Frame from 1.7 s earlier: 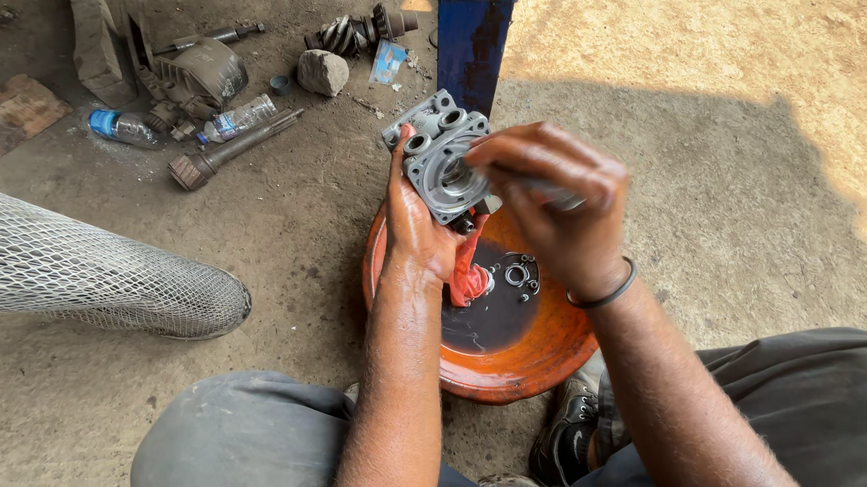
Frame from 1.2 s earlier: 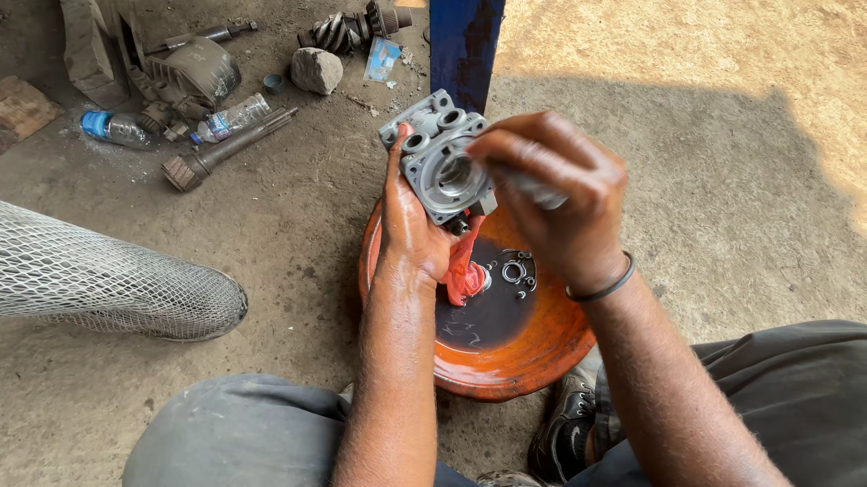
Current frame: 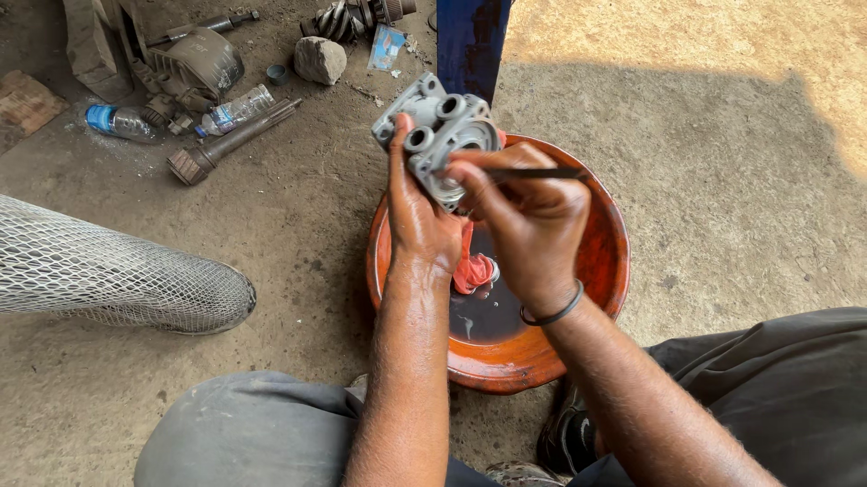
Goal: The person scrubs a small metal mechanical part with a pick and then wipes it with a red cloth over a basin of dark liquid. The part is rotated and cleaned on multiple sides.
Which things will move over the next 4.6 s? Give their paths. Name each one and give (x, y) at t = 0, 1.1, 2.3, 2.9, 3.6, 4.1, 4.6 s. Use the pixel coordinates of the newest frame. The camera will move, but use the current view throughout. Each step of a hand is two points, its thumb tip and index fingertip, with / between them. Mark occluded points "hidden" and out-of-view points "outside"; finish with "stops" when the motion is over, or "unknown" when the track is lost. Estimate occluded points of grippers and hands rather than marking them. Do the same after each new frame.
gray metal valve housing: (436, 138) (460, 131) (466, 124) (472, 118) (477, 134) (483, 126) (485, 114)
thin flat metal pick: (522, 173) (573, 135) (585, 116) (544, 149) (551, 162) (570, 128) (518, 180)
red cloth: (471, 265) (488, 248) (488, 238) (499, 234) (494, 234) (517, 227) (514, 225)
left hand: (392, 127)/(448, 118) (433, 109)/(471, 111) (447, 103)/(458, 101) (453, 102)/(460, 101) (447, 112)/(478, 115) (441, 105)/(502, 100) (449, 87)/(484, 82)
right hand: (458, 166)/(457, 156) (517, 132)/(516, 119) (539, 117)/(537, 108) (512, 158)/(507, 159) (519, 121)/(512, 109) (552, 139)/(538, 138) (520, 180)/(516, 123)

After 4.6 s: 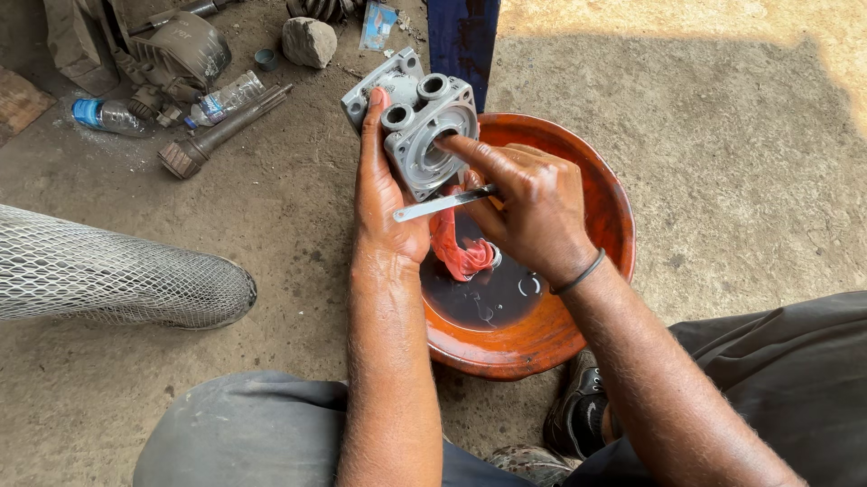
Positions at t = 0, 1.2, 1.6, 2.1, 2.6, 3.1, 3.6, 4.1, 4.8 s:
gray metal valve housing: (417, 124) (414, 168) (418, 187) (426, 183) (480, 130) (495, 127) (498, 117) (517, 115) (523, 114)
thin flat metal pick: (454, 200) hidden (475, 226) (486, 210) (544, 146) (548, 137) (553, 126) (549, 144) (544, 169)
red cloth: (457, 248) (436, 285) (434, 295) (441, 279) (475, 214) (498, 196) (504, 181) (531, 172) (533, 179)
left hand: (367, 98)/(418, 87) (381, 151)/(400, 136) (385, 170)/(406, 154) (393, 169)/(416, 166) (454, 122)/(479, 128) (483, 115)/(494, 130) (486, 103)/(496, 118) (502, 101)/(512, 116) (513, 100)/(517, 113)
right hand: (459, 199)/(446, 137) (455, 240)/(432, 190) (450, 251)/(423, 206) (464, 240)/(434, 205) (518, 185)/(497, 157) (530, 173)/(504, 147) (529, 162)/(510, 138) (554, 161)/(527, 134) (567, 155)/(546, 119)

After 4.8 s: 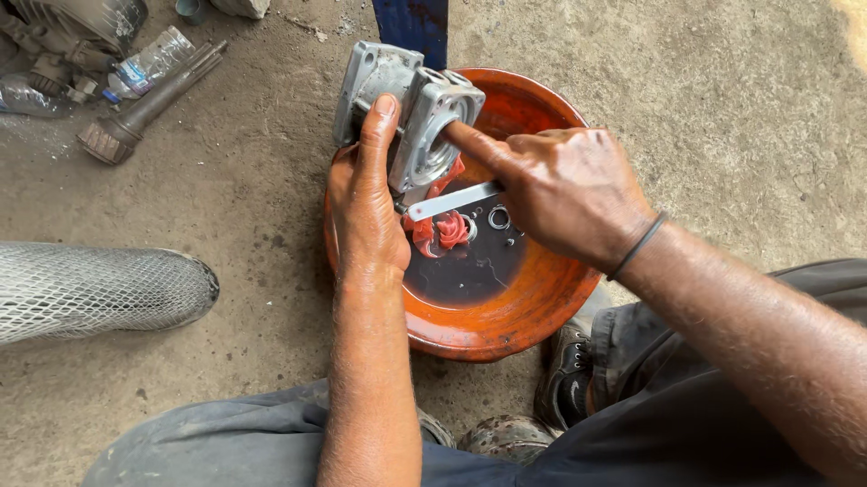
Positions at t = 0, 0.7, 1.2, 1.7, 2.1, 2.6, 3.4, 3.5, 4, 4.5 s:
gray metal valve housing: (412, 119) (464, 115) (470, 118) (461, 110) (469, 73) (481, 78) stops
thin flat metal pick: (461, 199) (487, 183) (489, 184) (674, 75) (625, 3) (640, 29) (585, 118) (587, 125) (593, 89) (590, 133)
red cloth: (439, 223) (498, 202) (511, 203) (512, 177) (522, 135) (531, 137) (504, 168) stops
left hand: (379, 104)/(410, 111) (435, 101)/(448, 104) (445, 104)/(454, 103) (404, 95)/(451, 87) (397, 48)/(461, 51) (415, 57)/(458, 56) (430, 55)/(468, 71) (428, 50)/(457, 68) (426, 64)/(458, 68) (427, 56)/(469, 67)
right hand: (495, 174)/(457, 119) (527, 165)/(497, 109) (532, 171)/(497, 111) (613, 91)/(593, 102) (639, 18)/(608, 58) (581, 54)/(587, 33) (539, 110)/(541, 83) (536, 112)/(531, 94) (547, 99)/(542, 72) (540, 129)/(536, 98)

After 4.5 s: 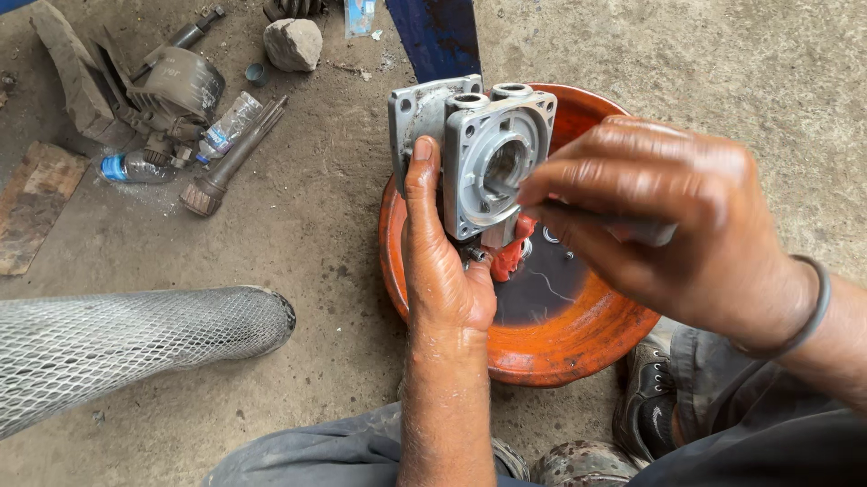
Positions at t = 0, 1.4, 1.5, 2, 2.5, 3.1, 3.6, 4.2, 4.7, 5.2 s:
gray metal valve housing: (477, 157) (504, 150) (507, 149) (504, 141) (494, 144) (496, 141) (520, 135) (524, 136) (529, 135) (506, 129)
thin flat metal pick: (603, 219) (613, 225) (619, 223) (725, 193) (785, 37) (691, 175) (651, 228) (728, 85) (677, 198) (698, 82)
red cloth: (512, 249) hidden hidden hidden (593, 188) (564, 217) (555, 244) (584, 197) (565, 234) (567, 197)
left hand: (415, 147)/(469, 140) (459, 168)/(525, 149) (466, 159)/(536, 141) (449, 155)/(535, 137) (441, 158)/(525, 140) (431, 151)/(495, 131) (449, 148)/(500, 128) (454, 130)/(509, 117) (467, 133)/(494, 121) (439, 126)/(475, 111)
right hand: (544, 215)/(534, 185) (587, 234)/(561, 177) (587, 235)/(564, 176) (625, 184)/(609, 150) (723, 26)/(688, 28) (618, 146)/(602, 101) (592, 205)/(569, 148) (655, 93)/(639, 63) (622, 195)/(597, 152) (639, 103)/(637, 68)

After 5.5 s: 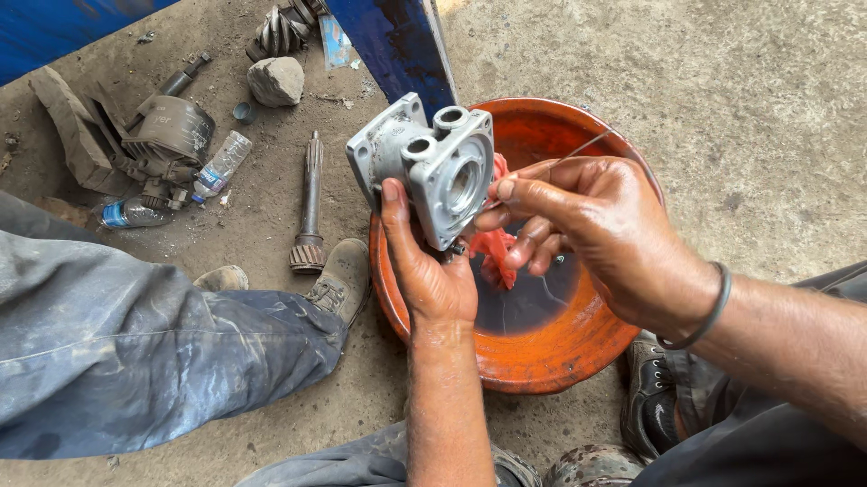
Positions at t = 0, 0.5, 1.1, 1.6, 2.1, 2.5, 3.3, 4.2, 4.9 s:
gray metal valve housing: (427, 170) (459, 165) (562, 205) (562, 222) (526, 226) (501, 232) (481, 209) (487, 202) (470, 186)
thin flat metal pick: (555, 164) (616, 97) (617, 111) (603, 123) (592, 114) (561, 118) (607, 162) (553, 249) (594, 144)
red cloth: (494, 241) (478, 263) (481, 154) (489, 171) (505, 143) (497, 150) (460, 132) (478, 263) (466, 252)
left hand: (379, 190)/(415, 157) (468, 212)/(425, 162) (578, 258)/(514, 178) (404, 245)/(461, 186) (386, 227)/(479, 155) (410, 208)/(472, 164) (376, 185)/(419, 146) (393, 167)/(417, 150) (372, 156)/(401, 137)
right hand: (513, 183)/(498, 189) (591, 98)/(566, 95) (598, 106)/(574, 117) (575, 114)/(557, 130) (568, 104)/(548, 115) (518, 120)/(499, 124) (600, 188)/(571, 164) (575, 255)/(521, 231) (588, 153)/(571, 142)

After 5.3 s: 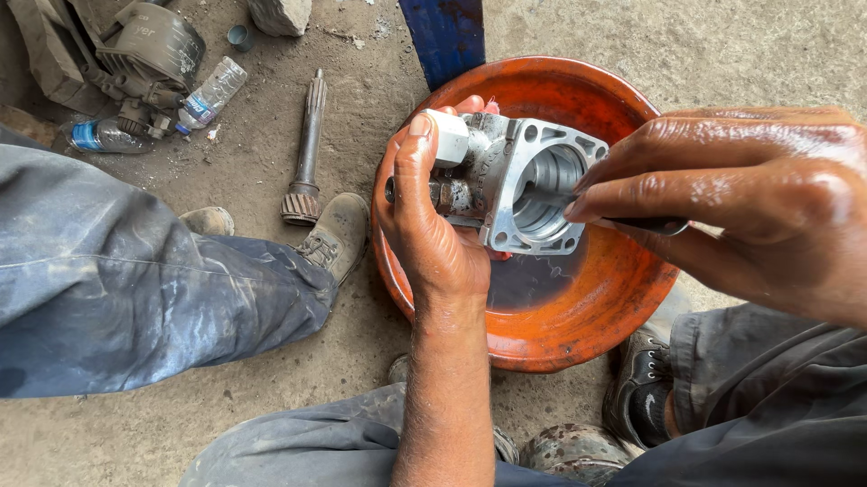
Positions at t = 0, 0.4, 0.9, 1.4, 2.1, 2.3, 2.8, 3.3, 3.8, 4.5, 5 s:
gray metal valve housing: (519, 183) (521, 189) (520, 185) (493, 183) (499, 183) (502, 181) (507, 183) (501, 187) (500, 189) hidden outside
thin flat metal pick: (610, 216) (601, 216) (634, 162) (686, 65) (644, 91) (658, 36) (598, 194) (653, 96) (678, 52) hidden hidden
left hand: (414, 132)/(444, 112) (433, 127)/(467, 109) (426, 129)/(459, 110) (394, 138)/(432, 127) (405, 142)/(435, 129) (402, 134)/(435, 120) (411, 127)/(447, 112) (411, 138)/(442, 127) (410, 157)/(437, 141) unknown
right hand: (630, 235)/(573, 201) (624, 233)/(578, 201) (637, 177)/(619, 172) (702, 54)/(685, 52) (660, 80)/(643, 82) (721, 21)/(692, 22) (603, 206)/(570, 190) (571, 214)/(539, 193) (694, 52)/(681, 49) (690, 101)/(691, 95) (711, 96)/(704, 79)

